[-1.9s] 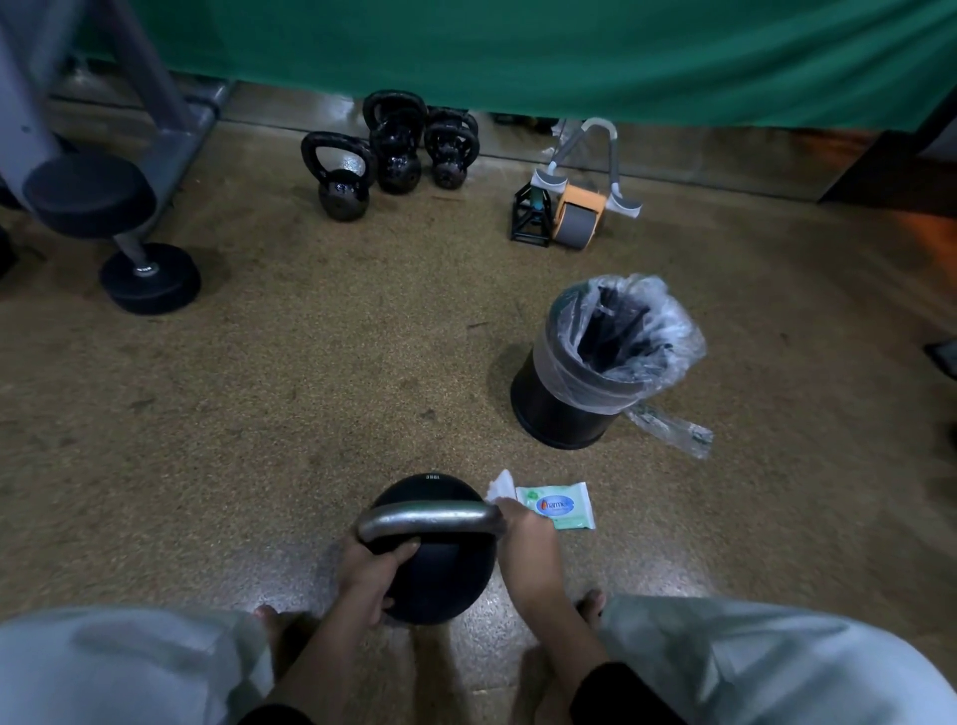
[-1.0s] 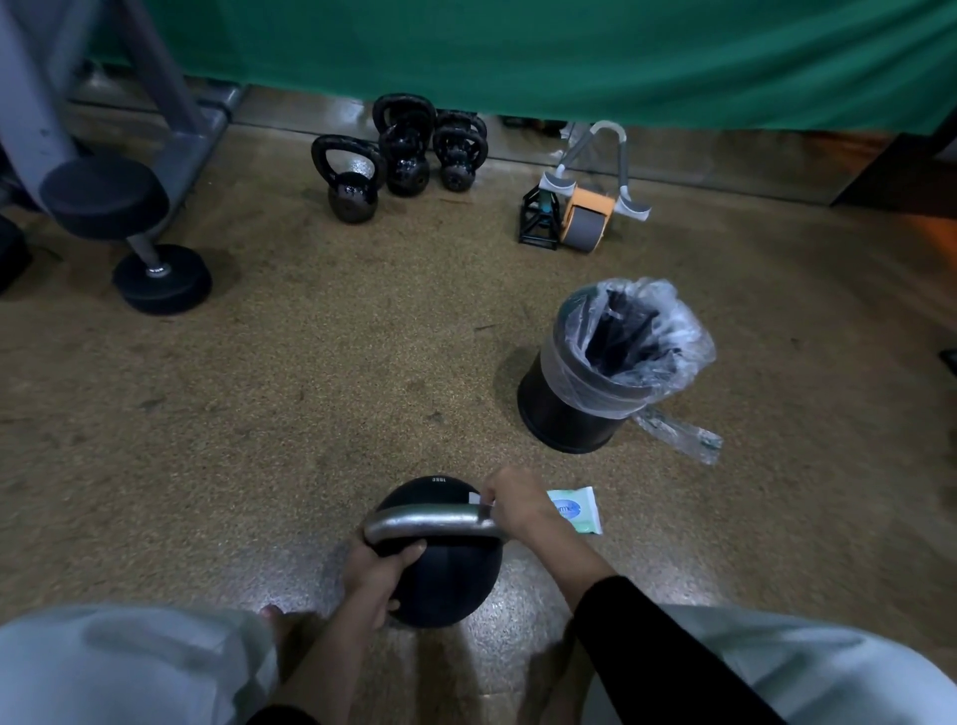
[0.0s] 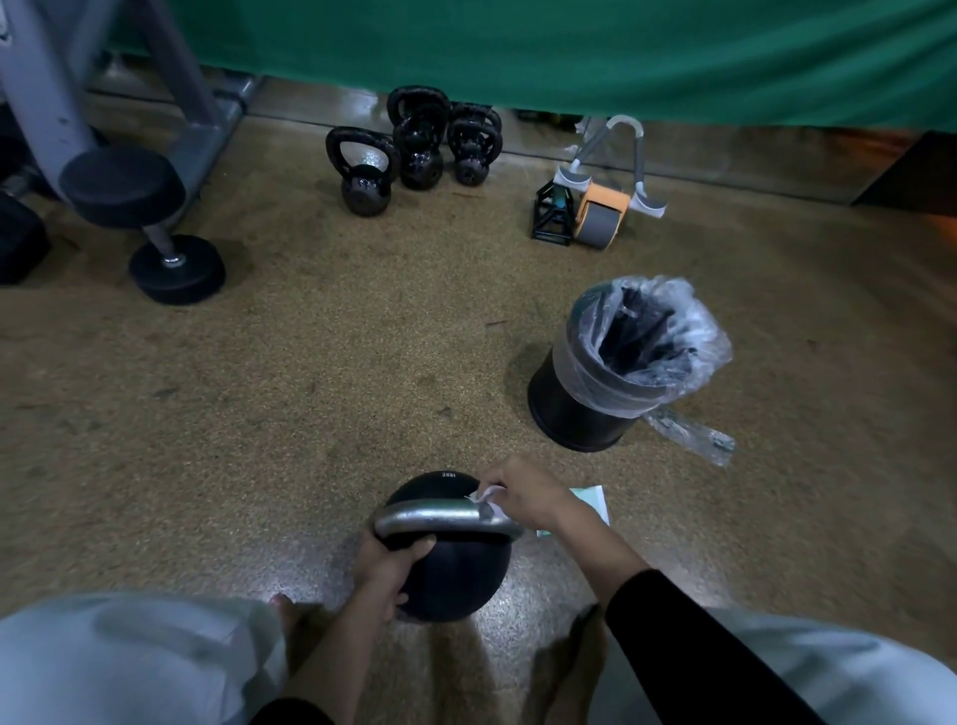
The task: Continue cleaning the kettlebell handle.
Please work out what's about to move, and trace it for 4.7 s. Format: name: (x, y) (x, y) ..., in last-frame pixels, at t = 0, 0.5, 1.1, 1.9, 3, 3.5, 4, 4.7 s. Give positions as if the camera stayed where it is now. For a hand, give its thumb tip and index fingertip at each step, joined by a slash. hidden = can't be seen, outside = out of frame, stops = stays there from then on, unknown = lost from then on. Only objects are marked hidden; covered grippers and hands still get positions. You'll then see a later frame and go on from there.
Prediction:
white wet wipe: (487, 498) (498, 499) (496, 498) (493, 498) (499, 507) (504, 516) (499, 510) (501, 507)
right hand: (494, 489)/(480, 498) (500, 492)/(493, 495) (507, 496)/(488, 488) (516, 508)/(489, 498) (508, 536)/(488, 522) (516, 536)/(500, 527) (499, 568)/(487, 526) (503, 571)/(487, 520)

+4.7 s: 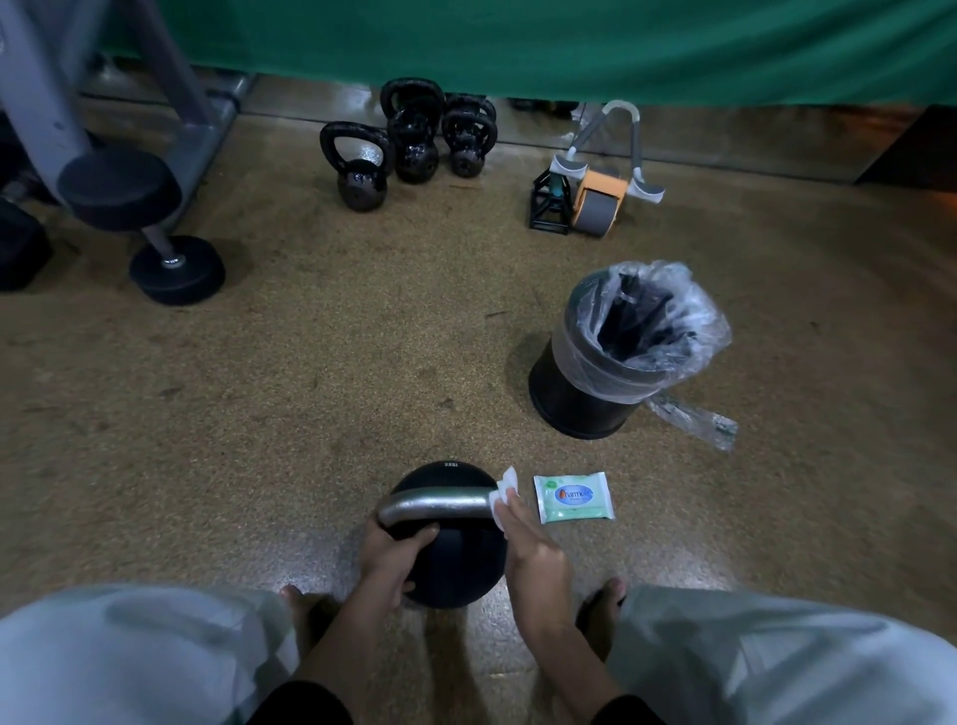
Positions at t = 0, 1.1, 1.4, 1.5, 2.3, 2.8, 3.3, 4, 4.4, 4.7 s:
white wet wipe: (502, 495) (496, 488) (500, 484) (496, 489) (496, 486) (496, 492) (480, 487) (491, 483) (491, 476) (498, 487)
right hand: (506, 558)/(489, 508) (505, 490)/(491, 482) (507, 485)/(497, 482) (495, 490)/(486, 486) (499, 490)/(490, 485) (494, 490)/(482, 485) (492, 488)/(476, 484) (518, 500)/(486, 483) (517, 516)/(479, 476) (516, 536)/(484, 495)

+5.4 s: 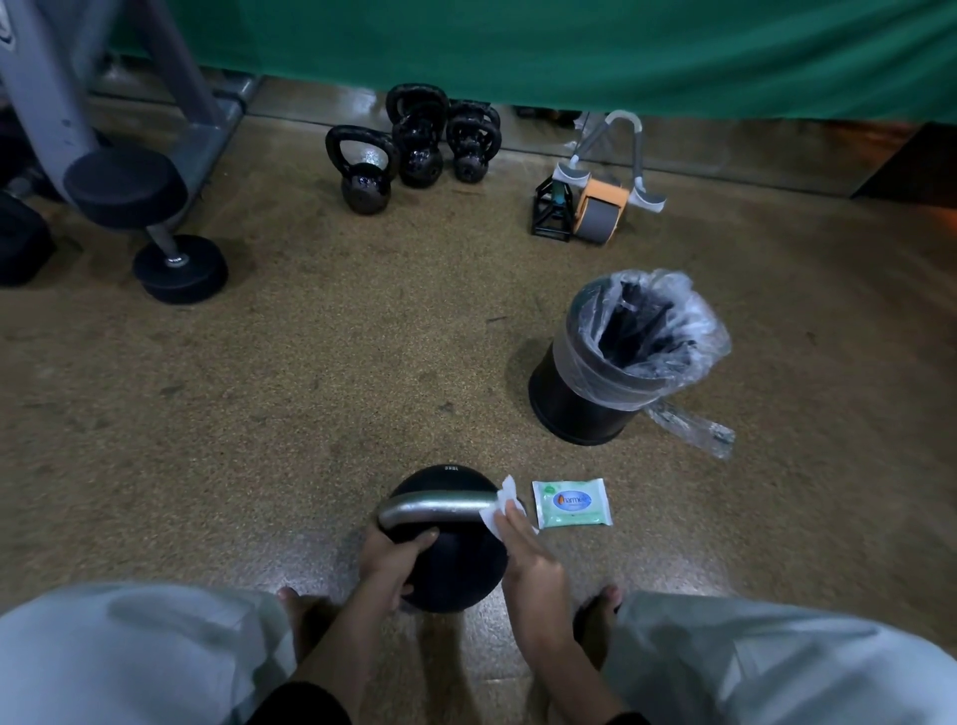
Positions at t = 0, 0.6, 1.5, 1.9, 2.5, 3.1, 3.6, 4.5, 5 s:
white wet wipe: (501, 505) (490, 511) (489, 489) (487, 484) (482, 493) (474, 484) (482, 484) (474, 483) (484, 495)
right hand: (508, 582)/(487, 522) (499, 587)/(477, 523) (518, 519)/(481, 496) (511, 499)/(485, 491) (485, 491)/(471, 495) (499, 498)/(480, 496) (504, 497)/(480, 491) (505, 524)/(467, 485) (493, 578)/(462, 525)

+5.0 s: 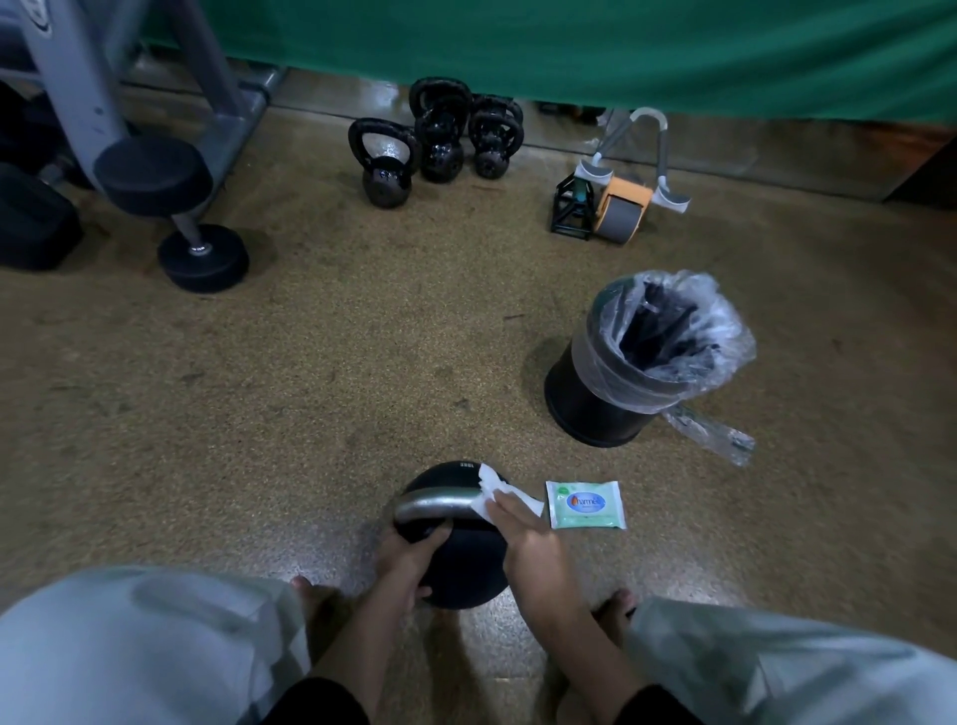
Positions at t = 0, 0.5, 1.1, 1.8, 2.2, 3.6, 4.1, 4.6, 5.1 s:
white wet wipe: (501, 493) (515, 494) (503, 499) (500, 499) (491, 483) (491, 483) (485, 480) (475, 485) (501, 500)
right hand: (509, 578)/(479, 522) (519, 566)/(494, 515) (516, 577)/(489, 524) (514, 571)/(490, 518) (519, 529)/(481, 495) (503, 491)/(485, 482) (505, 493)/(478, 485) (499, 515)/(466, 498) (511, 572)/(489, 531)

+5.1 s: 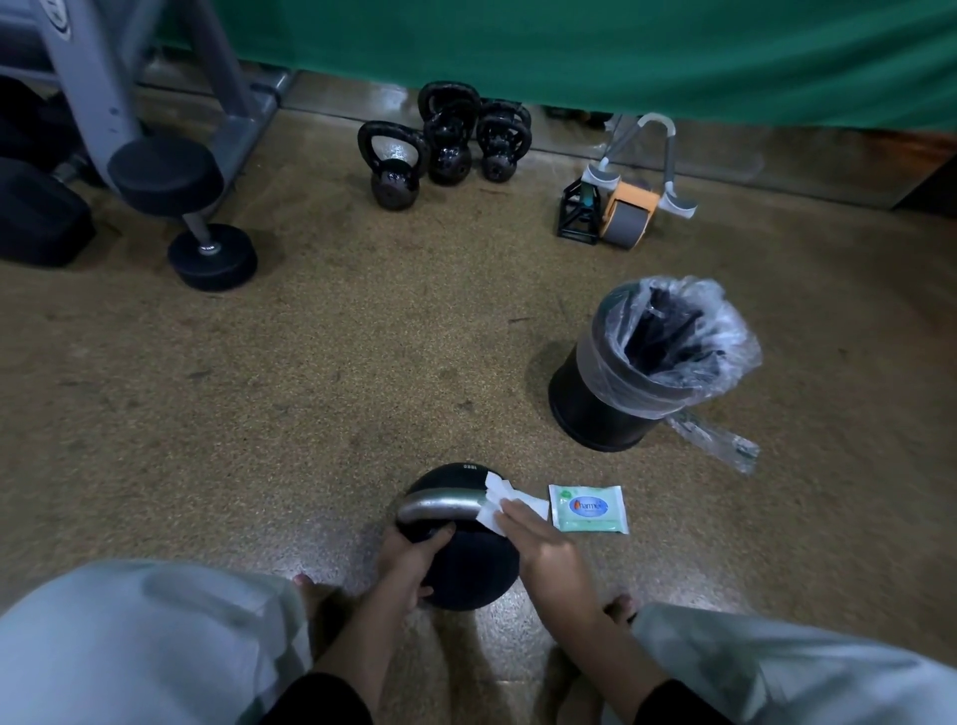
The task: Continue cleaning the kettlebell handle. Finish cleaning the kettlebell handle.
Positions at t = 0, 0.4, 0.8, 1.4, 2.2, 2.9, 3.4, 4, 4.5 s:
white wet wipe: (504, 502) (504, 508) (504, 498) (498, 495) (476, 485) stops
right hand: (513, 574)/(491, 533) (518, 552)/(502, 526) (516, 546)/(499, 519) (513, 534)/(489, 513) (495, 480)/(474, 480) (483, 475)/(474, 479) (487, 475)/(473, 477) (494, 481)/(481, 481) (495, 501)/(471, 492)

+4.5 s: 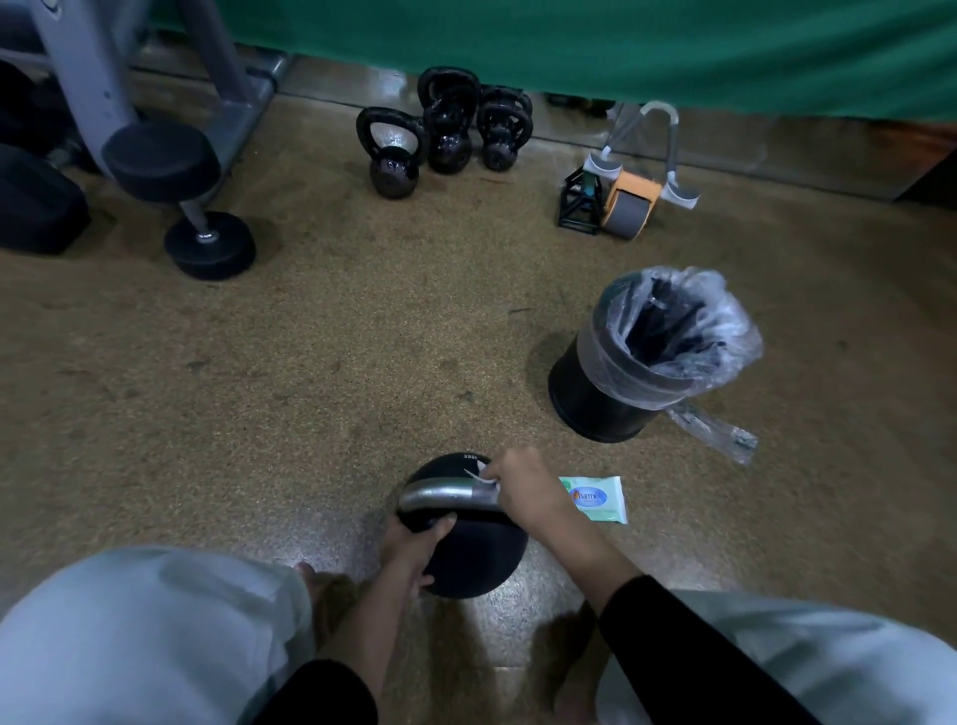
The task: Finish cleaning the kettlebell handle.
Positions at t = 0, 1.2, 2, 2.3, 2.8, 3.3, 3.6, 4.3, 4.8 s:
white wet wipe: (481, 472) (483, 478) (499, 489) (485, 492) (494, 480) (483, 476) (493, 479) (482, 474) (480, 468)
right hand: (495, 490)/(472, 481) (500, 551)/(467, 511) (519, 559)/(492, 518) (507, 543)/(478, 519) (519, 529)/(488, 496) (489, 473)/(467, 464) (501, 475)/(480, 473) (490, 473)/(473, 470) (498, 489)/(473, 482)

